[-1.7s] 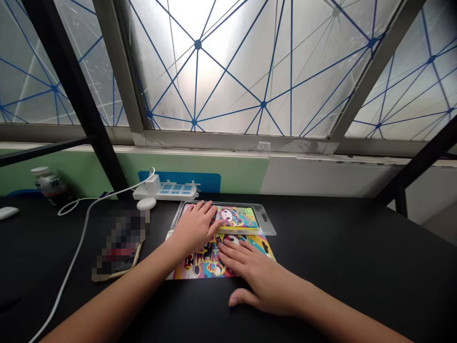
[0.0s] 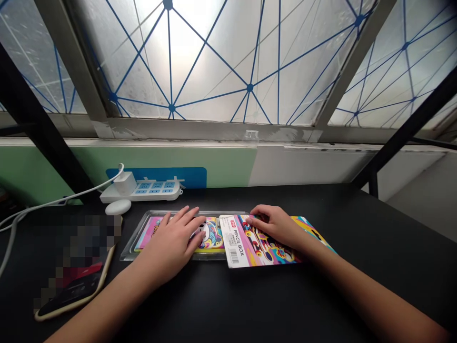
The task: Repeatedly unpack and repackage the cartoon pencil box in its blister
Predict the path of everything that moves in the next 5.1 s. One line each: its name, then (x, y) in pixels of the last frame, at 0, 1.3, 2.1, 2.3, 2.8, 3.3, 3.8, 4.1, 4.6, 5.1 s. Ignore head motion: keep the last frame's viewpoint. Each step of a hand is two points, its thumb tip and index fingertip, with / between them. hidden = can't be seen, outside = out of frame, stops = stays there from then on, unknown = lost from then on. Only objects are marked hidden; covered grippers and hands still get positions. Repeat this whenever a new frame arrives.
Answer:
colorful cartoon backing card: (275, 239) (297, 230) (284, 238) (269, 239) (229, 240) (230, 242) (222, 226) (218, 249) (220, 268) (213, 227)
clear plastic blister tray: (191, 235) (198, 235) (217, 242) (197, 248) (203, 235) (208, 221) (215, 205) (212, 228) (218, 242) (209, 226)
cartoon pencil box: (187, 234) (190, 234) (218, 240) (210, 242) (212, 231) (215, 220) (218, 208) (214, 229) (215, 242) (211, 233)
left hand: (203, 232)/(206, 219) (203, 232)/(206, 221) (157, 194)/(177, 197) (151, 195)/(176, 197) (177, 208)/(180, 201) (178, 217)/(176, 204) (171, 199)/(187, 204) (189, 217)/(192, 227) (208, 263)/(210, 225) (211, 254)/(220, 215)
right hand: (248, 218)/(252, 222) (264, 209)/(267, 210) (270, 233)/(263, 213) (256, 235)/(250, 208) (216, 226)/(218, 203) (244, 222)/(246, 222) (252, 217)/(261, 216) (248, 241)/(242, 236) (239, 263)/(231, 228) (244, 242)/(243, 202)

